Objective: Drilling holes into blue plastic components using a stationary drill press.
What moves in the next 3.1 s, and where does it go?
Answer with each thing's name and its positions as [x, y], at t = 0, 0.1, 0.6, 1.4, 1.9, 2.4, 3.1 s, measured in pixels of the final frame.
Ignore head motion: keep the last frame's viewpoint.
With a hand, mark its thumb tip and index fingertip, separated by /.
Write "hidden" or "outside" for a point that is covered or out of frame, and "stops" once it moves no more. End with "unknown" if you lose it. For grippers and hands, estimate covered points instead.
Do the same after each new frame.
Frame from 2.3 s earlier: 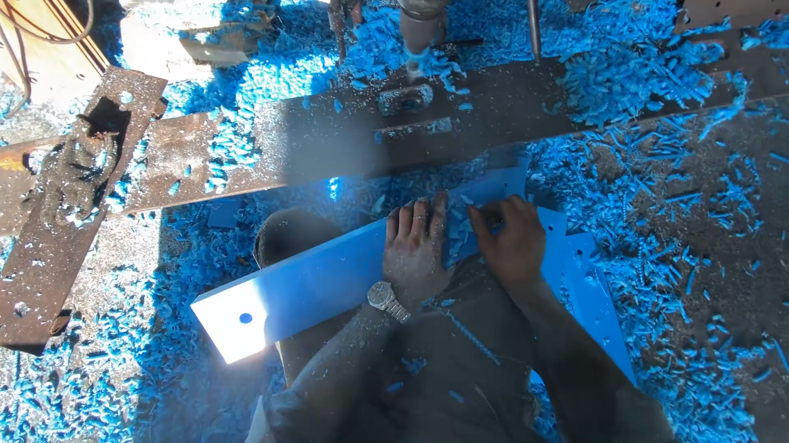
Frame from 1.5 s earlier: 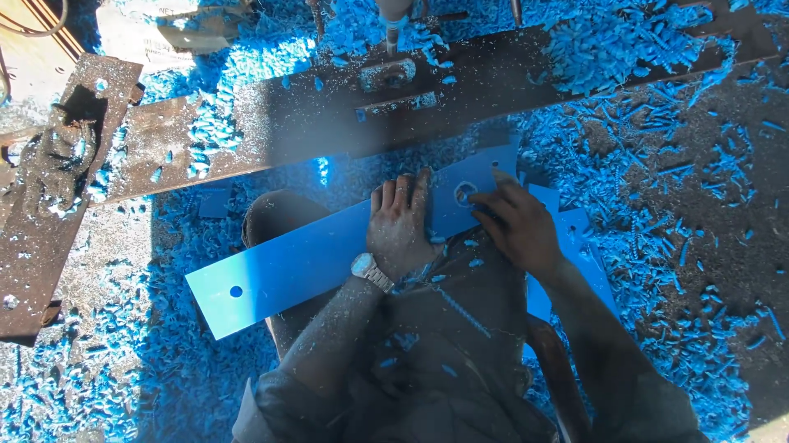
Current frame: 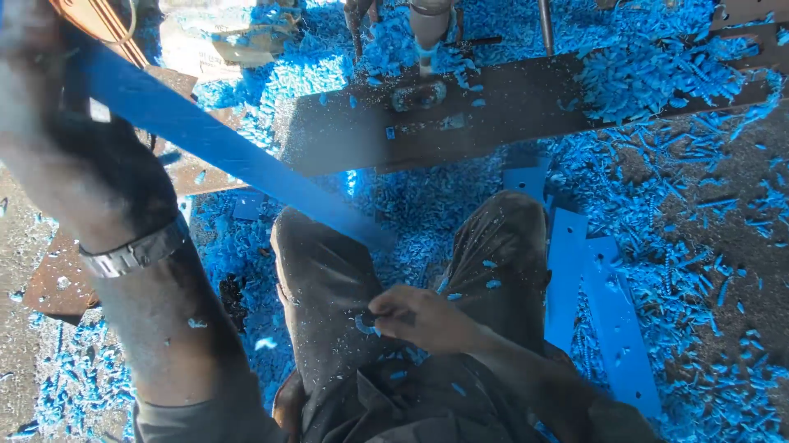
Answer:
blue plastic plate with two holes: [222, 150] [199, 164] [322, 242] [333, 204] [355, 179] stops
metal drill press feed lever: [546, 27] [546, 27] [546, 27] [546, 27] [546, 27] outside [561, 23]
left hand: [83, 85]/[75, 38] [47, 156]/[56, 113] [242, 303]/[257, 283] [393, 193]/[366, 133] [421, 158]/[388, 99] [418, 162]/[386, 105] [415, 161]/[385, 104]
right hand: [379, 327]/[375, 308] [366, 303]/[361, 276] [405, 232]/[397, 220] [452, 193]/[444, 200] [665, 45]/[665, 29] [680, 48]/[674, 26] [562, 99]/[556, 81]

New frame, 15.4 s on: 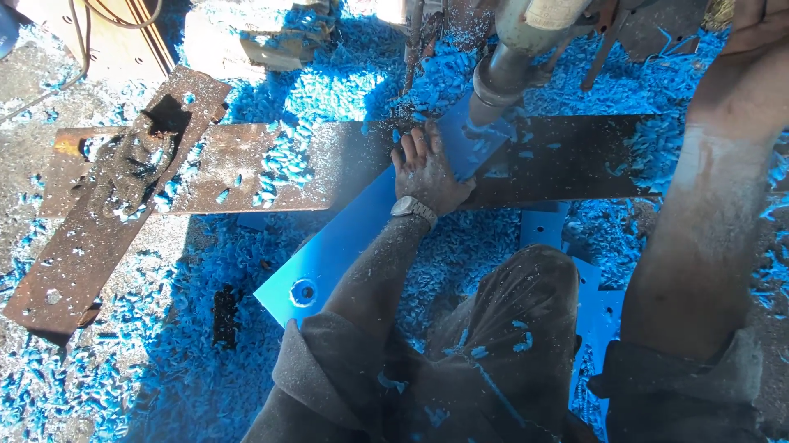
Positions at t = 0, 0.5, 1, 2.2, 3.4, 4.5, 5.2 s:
metal drill press feed lever: hidden hidden hidden hidden [720, 16] [704, 1] hidden

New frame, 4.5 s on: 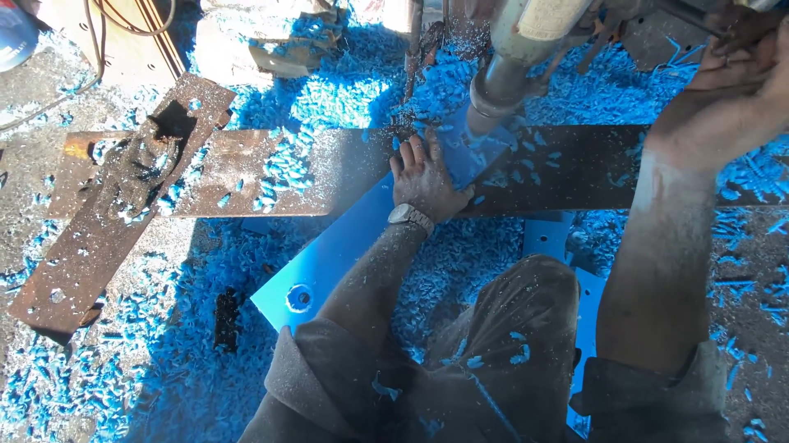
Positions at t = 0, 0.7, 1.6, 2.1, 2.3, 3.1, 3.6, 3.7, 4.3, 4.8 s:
blue plastic plate with two holes: [380, 221] [377, 223] [558, 303] outside outside outside outside outside stops
blue plastic plate with two holes: [587, 320] [587, 320] [587, 320] [587, 320] [587, 320] [587, 320] [587, 320] [587, 320] [587, 320] [685, 370]
metal drill press feed lever: [688, 15] hidden [632, 70] stops
left hand: [470, 189]/[423, 124] [471, 189]/[425, 125] [667, 304]/[706, 264] outside outside outside outside outside [604, 402]/[592, 375] [619, 377]/[597, 341]
right hand: outside/[742, 47] outside [536, 325]/[536, 300] outside outside outside outside outside [541, 379]/[562, 360] [545, 373]/[565, 362]

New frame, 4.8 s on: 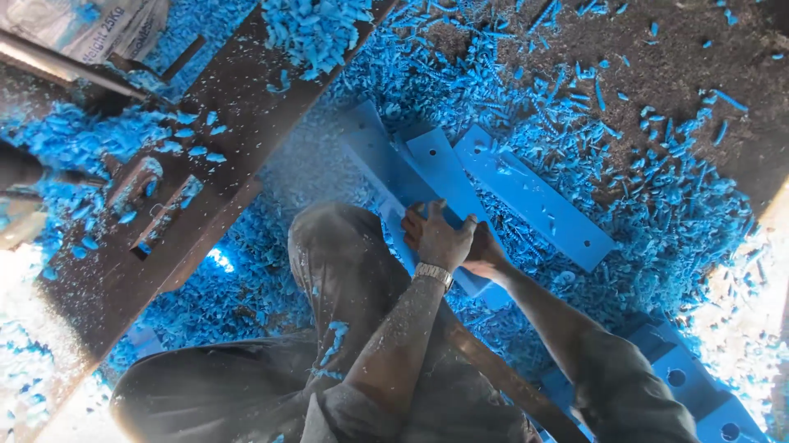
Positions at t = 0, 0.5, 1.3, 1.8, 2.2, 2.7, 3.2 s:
blue plastic plate with two holes: [459, 212] [533, 197] [330, 335] [174, 374] [93, 438] outside outside
left hand: [478, 222]/[447, 206] [519, 190]/[492, 184] [257, 317]/[265, 296] [178, 354]/[76, 335] [103, 400]/[20, 410] [111, 418]/outside [129, 406]/[33, 424]
right hand: [455, 252]/[465, 226] [532, 338]/[605, 278] [337, 358]/[333, 342] [203, 361]/[207, 360] [151, 273]/[133, 224] [94, 315]/[61, 264] [142, 314]/[119, 296]

